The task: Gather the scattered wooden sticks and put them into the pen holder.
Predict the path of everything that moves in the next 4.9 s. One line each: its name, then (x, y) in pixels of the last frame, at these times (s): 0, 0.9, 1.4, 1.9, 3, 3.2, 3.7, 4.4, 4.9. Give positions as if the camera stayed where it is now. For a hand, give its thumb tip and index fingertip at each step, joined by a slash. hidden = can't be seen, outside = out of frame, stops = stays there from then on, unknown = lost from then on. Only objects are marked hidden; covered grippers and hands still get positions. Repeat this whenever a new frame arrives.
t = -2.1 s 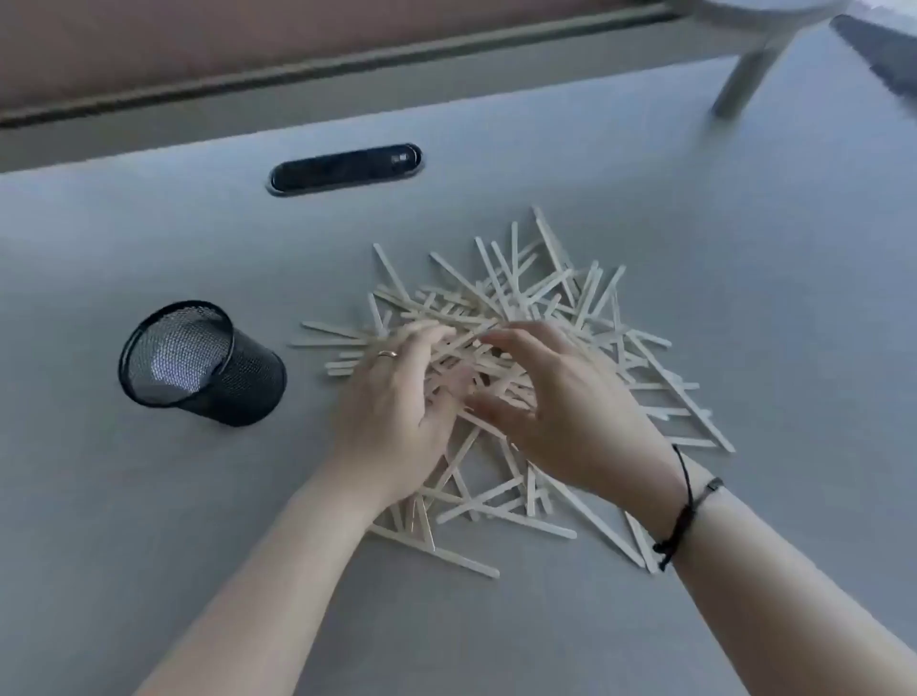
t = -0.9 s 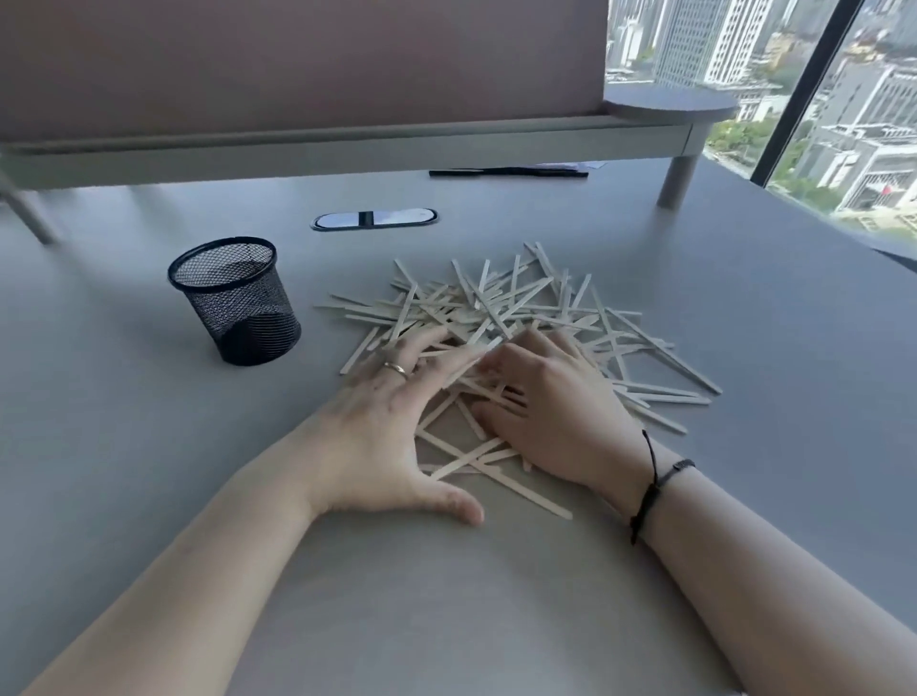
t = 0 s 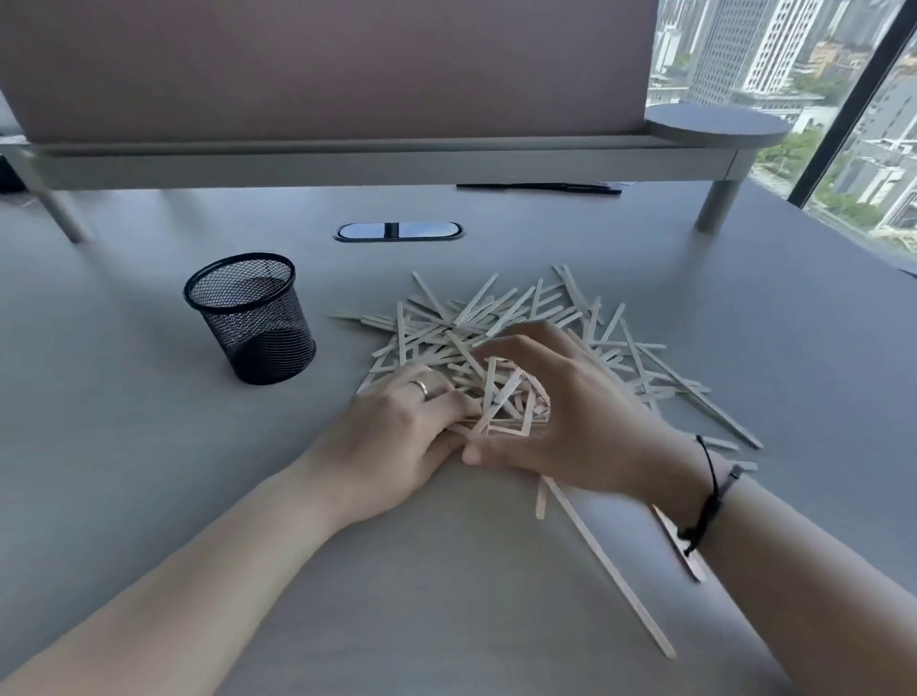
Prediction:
pile of wooden sticks: (516, 359) (578, 349) (554, 348) (490, 337) stops
bundle of wooden sticks: hidden (472, 410) (475, 414) (440, 403) (355, 299) (366, 310) (373, 329) (371, 336) (354, 329)
bundle of wooden sticks: (509, 402) (536, 410) (533, 417) (543, 396) (548, 398) (541, 395) (568, 254) (576, 305) (563, 314)
left hand: (461, 428)/(471, 411) (453, 425)/(482, 394) (485, 434)/(462, 404) (454, 410)/(423, 399) (370, 319)/(347, 384) (402, 340)/(366, 392) (419, 332)/(368, 397) (414, 330)/(392, 408) (396, 315)/(355, 386)
right hand: (467, 453)/(470, 353) (526, 432)/(514, 387) (516, 431)/(514, 388) (508, 422)/(523, 383) (545, 412)/(567, 404) (554, 400)/(569, 395) (503, 230)/(537, 300) (525, 261)/(543, 326) (517, 266)/(517, 338)

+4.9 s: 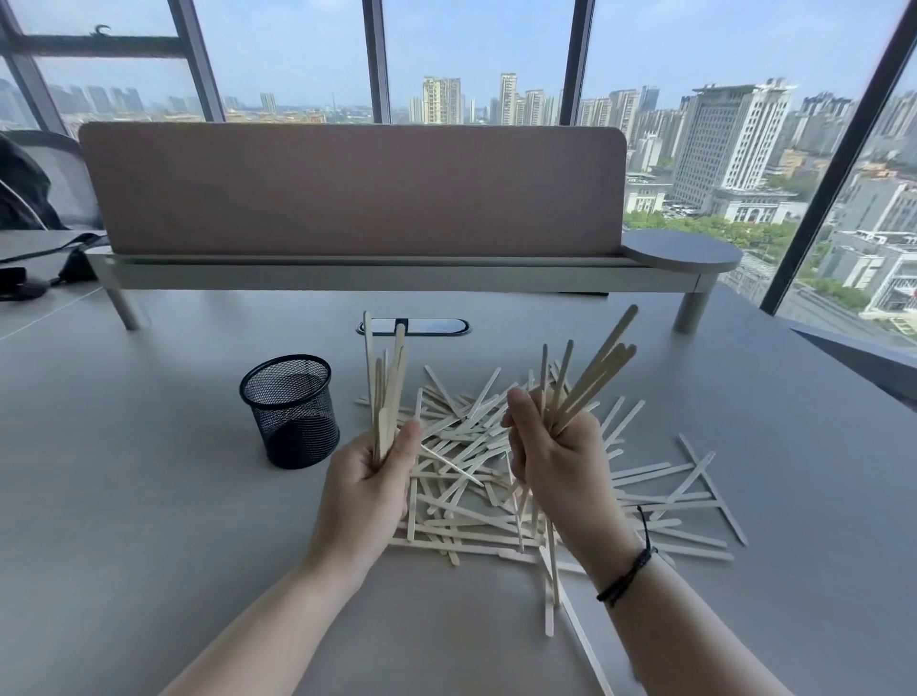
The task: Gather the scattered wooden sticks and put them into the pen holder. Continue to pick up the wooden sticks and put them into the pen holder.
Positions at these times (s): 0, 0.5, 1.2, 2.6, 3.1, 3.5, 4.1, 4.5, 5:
pile of wooden sticks: (487, 466) (487, 466) (487, 466) (487, 466) (487, 466) (487, 466) (486, 481) (542, 477) (526, 439)
bundle of wooden sticks: (384, 431) (391, 452) (396, 456) (372, 452) (244, 314) (280, 379) (287, 414) stops
bundle of wooden sticks: (553, 423) (560, 424) (541, 469) (509, 454) (318, 307) (311, 374) (306, 390) stops
left hand: (418, 420)/(381, 479) (438, 442)/(390, 500) (430, 437)/(426, 491) (410, 417)/(376, 487) (240, 242)/(240, 299) (264, 295)/(263, 314) (472, 609)/(454, 443) (518, 563)/(496, 444) (585, 629)/(538, 450)
right hand: (516, 384)/(517, 440) (528, 390)/(514, 436) (484, 417)/(500, 479) (435, 415)/(486, 473) (274, 233)/(290, 291) (280, 276)/(279, 299) (520, 478)/(524, 431) (522, 509)/(526, 460) (534, 472)/(521, 438)

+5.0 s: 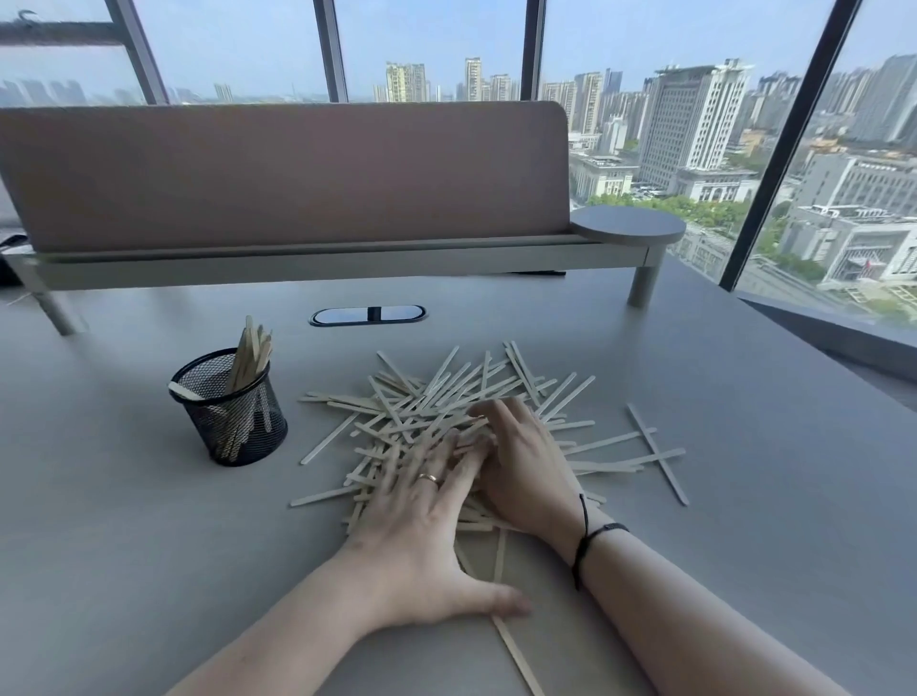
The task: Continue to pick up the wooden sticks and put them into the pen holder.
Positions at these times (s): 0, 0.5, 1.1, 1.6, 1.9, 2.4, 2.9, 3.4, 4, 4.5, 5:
pile of wooden sticks: (458, 416) (446, 438) (439, 433) (446, 433) (444, 429) (457, 410) stops
bundle of wooden sticks: hidden hidden (454, 471) (448, 464) (446, 465) (455, 468) (455, 462) (458, 455) (459, 473) (441, 474) (461, 349)
left hand: (528, 600)/(481, 428) (422, 502)/(401, 419) (409, 535)/(401, 425) (358, 496)/(397, 436) (379, 469)/(372, 420) (371, 474)/(368, 473) (374, 463)/(377, 462) (378, 466)/(370, 413) (443, 503)/(428, 444) (409, 452)/(399, 431) (442, 516)/(420, 413)
right hand: (482, 451)/(469, 418) (454, 508)/(466, 414) (464, 497)/(471, 448) (453, 496)/(466, 433) (451, 497)/(461, 443) (454, 488)/(482, 469) (466, 470)/(495, 468) (453, 480)/(511, 464) (459, 477)/(487, 471) (428, 478)/(449, 475) (407, 338)/(468, 377)

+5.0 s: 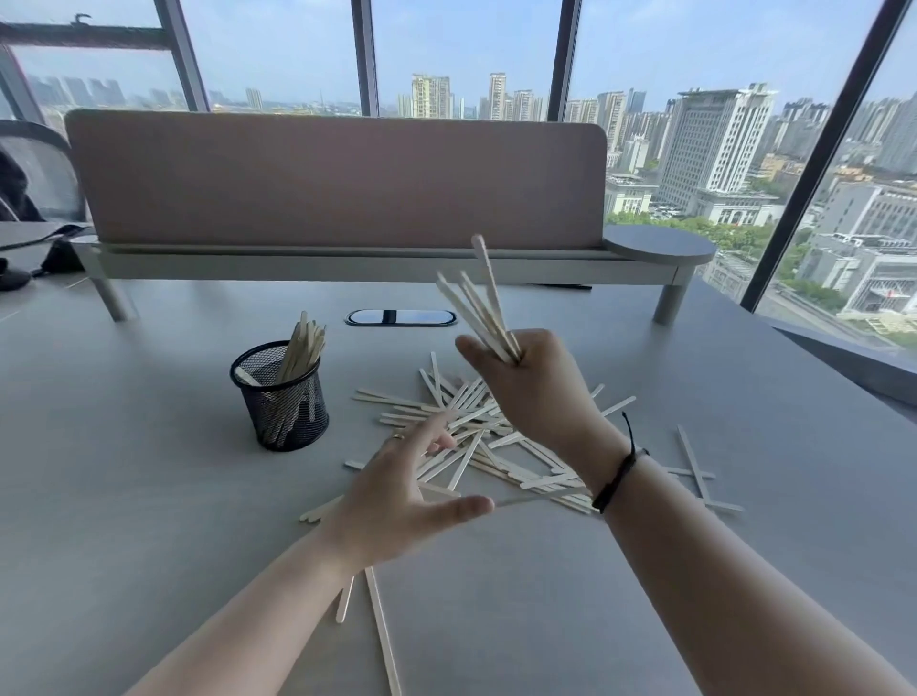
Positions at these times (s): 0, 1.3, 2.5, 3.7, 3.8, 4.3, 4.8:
pile of wooden sticks: (487, 438) (487, 438) (504, 419) (509, 439) (506, 440) (533, 407) (533, 407)
bundle of wooden sticks: (513, 352) (441, 386) (558, 439) (559, 437) (557, 437) stops
bundle of wooden sticks: hidden hidden hidden (475, 431) (466, 429) (452, 401) (452, 377)
left hand: (487, 507)/(462, 411) (455, 480)/(449, 457) (512, 436)/(453, 372) (474, 415)/(479, 424) (469, 411)/(473, 425) (486, 397)/(450, 416) (489, 361)/(453, 419)
right hand: (462, 339)/(520, 378) (392, 365)/(437, 419) (533, 382)/(554, 432) (541, 378)/(552, 425) (540, 379)/(550, 425) (535, 383)/(549, 430) (525, 385)/(542, 432)

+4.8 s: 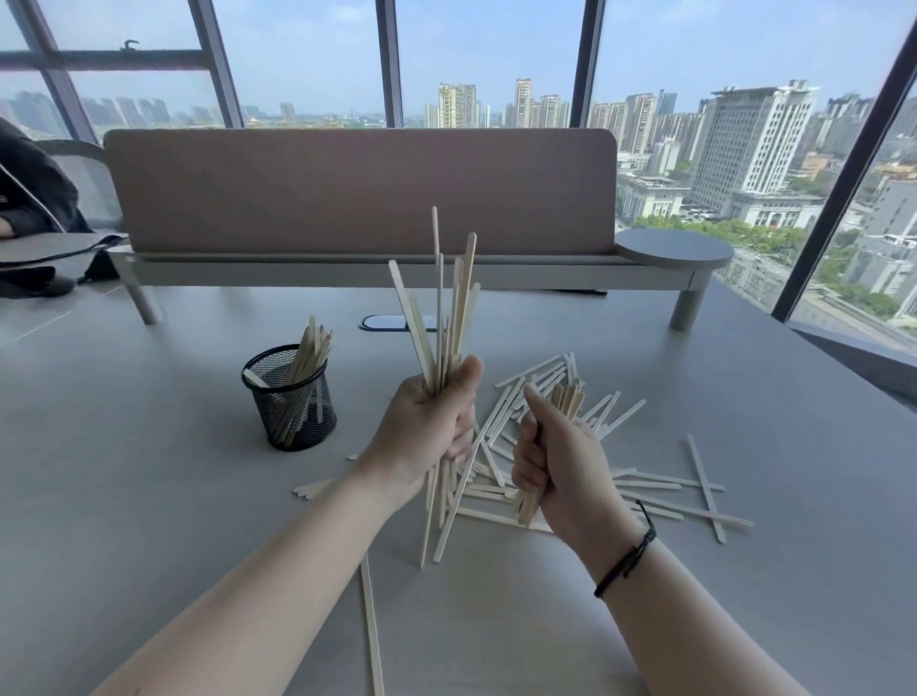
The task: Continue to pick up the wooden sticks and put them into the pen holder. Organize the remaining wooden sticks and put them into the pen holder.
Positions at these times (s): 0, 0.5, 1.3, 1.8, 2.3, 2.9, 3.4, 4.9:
bundle of wooden sticks: (550, 448) (547, 453) (504, 479) (518, 483) (374, 355) (315, 335) (300, 374) (300, 374)
bundle of wooden sticks: (443, 380) (423, 368) (411, 424) (407, 446) (246, 326) (262, 357) (270, 372) (270, 372)
left hand: (481, 366)/(446, 422) (461, 350)/(429, 419) (440, 380)/(424, 429) (442, 378)/(404, 438) (232, 236)/(224, 316) (257, 294)/(273, 330) (216, 307)/(257, 301) (476, 507)/(443, 419)
right hand: (522, 390)/(538, 438) (513, 393)/(530, 442) (451, 436)/(485, 490) (464, 431)/(510, 477) (308, 293)/(344, 352) (262, 267)/(279, 304) (269, 290)/(261, 292) (565, 463)/(593, 422)

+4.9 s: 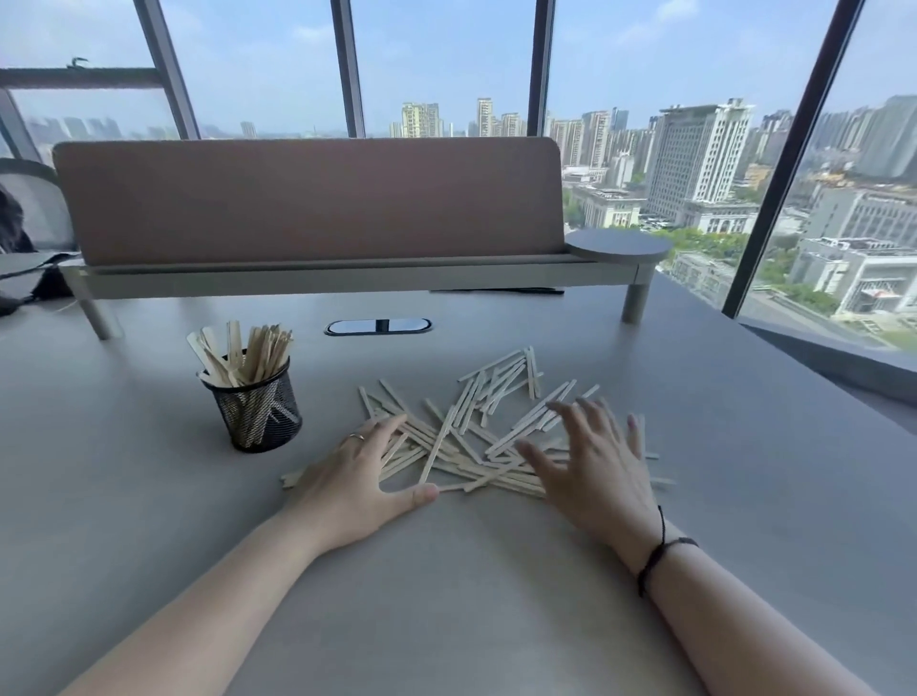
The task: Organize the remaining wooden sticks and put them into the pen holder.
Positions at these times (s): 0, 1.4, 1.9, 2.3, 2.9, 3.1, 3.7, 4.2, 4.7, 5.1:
pile of wooden sticks: (473, 438) (458, 451) (459, 439) (453, 461) (457, 465) (457, 462) (458, 457) (457, 463) (446, 465) (446, 465)
bundle of wooden sticks: hidden hidden hidden hidden hidden hidden hidden (431, 459) (400, 442) (388, 433)
left hand: (440, 488)/(408, 410) (450, 483)/(439, 419) (435, 465)/(434, 422) (445, 488)/(438, 409) (428, 483)/(439, 444) (417, 476)/(447, 455) (419, 467)/(446, 458) (399, 466)/(417, 451) (389, 447)/(393, 449) (416, 439)/(369, 448)
right hand: (522, 440)/(549, 404) (459, 371)/(466, 381) (477, 377)/(494, 381) (455, 423)/(475, 429) (474, 428)/(483, 425) (461, 442)/(474, 428) (460, 440)/(469, 433) (478, 412)/(469, 419) (467, 422)/(471, 403) (464, 445)/(480, 399)

